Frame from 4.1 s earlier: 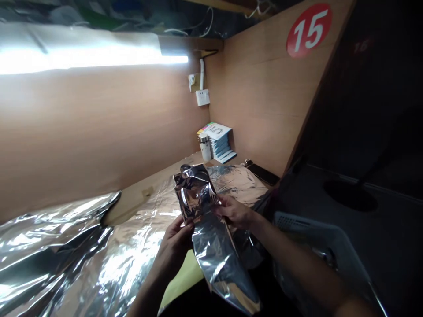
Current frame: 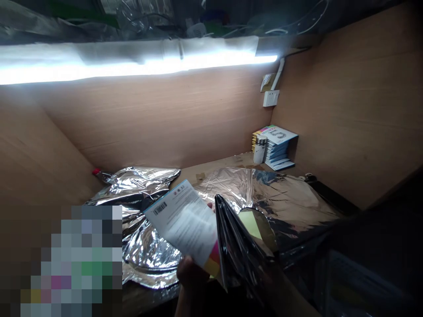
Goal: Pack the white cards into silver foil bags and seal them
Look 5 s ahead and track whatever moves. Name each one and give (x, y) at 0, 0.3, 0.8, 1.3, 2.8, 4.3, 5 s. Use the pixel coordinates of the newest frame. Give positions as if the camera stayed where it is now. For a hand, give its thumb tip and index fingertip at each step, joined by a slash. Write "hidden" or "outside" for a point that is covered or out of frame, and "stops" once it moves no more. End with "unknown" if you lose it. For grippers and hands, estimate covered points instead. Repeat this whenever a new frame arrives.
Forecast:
silver foil balloon: hidden (229, 275) (234, 266) (211, 256) hidden hidden hidden
white card sleeve with rainbow stripe: hidden (182, 223) (186, 224) (186, 217) (208, 220) (214, 232) (212, 231)

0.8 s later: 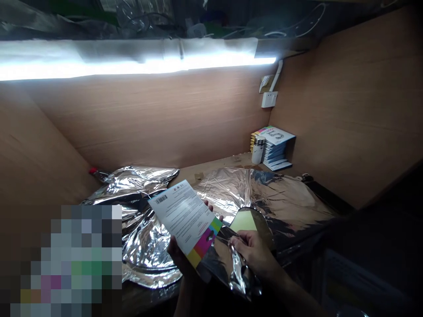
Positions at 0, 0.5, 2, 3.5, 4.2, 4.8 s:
silver foil balloon: (233, 264) (210, 254) hidden hidden hidden hidden
white card sleeve with rainbow stripe: (185, 223) (185, 216) (207, 219) (213, 232) (211, 231) (209, 220)
left hand: (182, 237)/(188, 204) (172, 223)/(197, 206) (199, 222)/(218, 206) (212, 270)/(215, 264) (206, 248)/(202, 258) (206, 234)/(206, 230)
right hand: (228, 238)/(233, 250) (220, 279)/(205, 246) (201, 282)/(203, 240) (232, 278)/(223, 249) (225, 245)/(231, 250) (236, 234)/(229, 233)

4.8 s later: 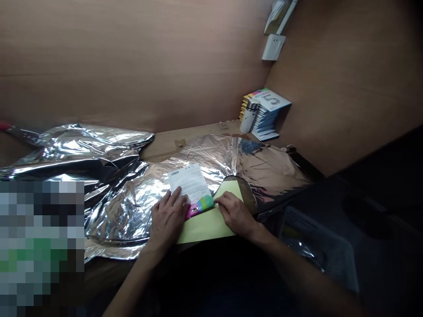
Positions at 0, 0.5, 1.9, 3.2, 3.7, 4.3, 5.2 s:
white card sleeve with rainbow stripe: (192, 190) (195, 191) (194, 190) hidden hidden (267, 92) (267, 92)
silver foil balloon: (202, 161) (202, 161) (202, 161) (202, 161) (202, 161) (240, 160) (252, 162)
left hand: (188, 205)/(188, 200) (191, 214)/(188, 197) (191, 215)/(189, 198) unknown
right hand: (220, 203)/(213, 202) (234, 213)/(222, 210) (200, 201)/(201, 203) unknown

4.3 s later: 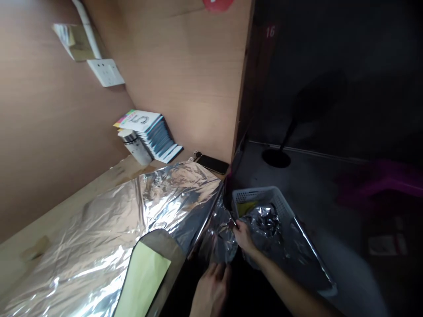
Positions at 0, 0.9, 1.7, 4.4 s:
silver foil balloon: (132, 225) (138, 213) (173, 203) outside
left hand: (222, 280)/(232, 267) (229, 282)/(233, 293) (159, 176)/(153, 183) unknown

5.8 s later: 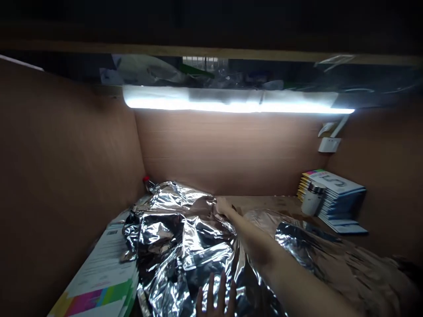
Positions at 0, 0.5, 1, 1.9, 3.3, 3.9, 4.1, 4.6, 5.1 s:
silver foil balloon: (192, 255) (266, 298) (296, 300) (305, 310) (327, 278) (326, 285) (331, 305) (330, 295) (342, 298)
right hand: (210, 204)/(211, 199) (283, 198)/(283, 205) (331, 245)/(339, 253) outside/(294, 293) unknown

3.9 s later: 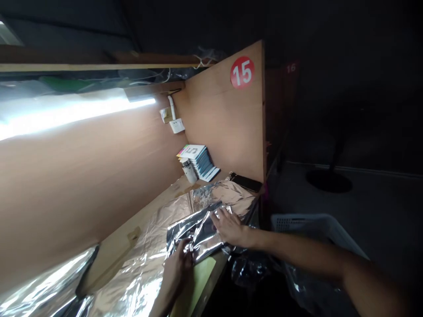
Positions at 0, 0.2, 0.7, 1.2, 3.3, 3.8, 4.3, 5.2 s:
silver foil balloon: (200, 233) (202, 246) (202, 238) (205, 235) hidden outside (175, 312) outside
white card sleeve with rainbow stripe: hidden hidden hidden hidden hidden outside (174, 289) (183, 296)
left hand: (188, 251)/(191, 246) (194, 272)/(199, 268) (193, 237)/(185, 246) (200, 228)/(192, 231) unknown
right hand: (218, 232)/(210, 216) (234, 267)/(212, 254) (221, 221)/(225, 220) (222, 201)/(222, 202) unknown

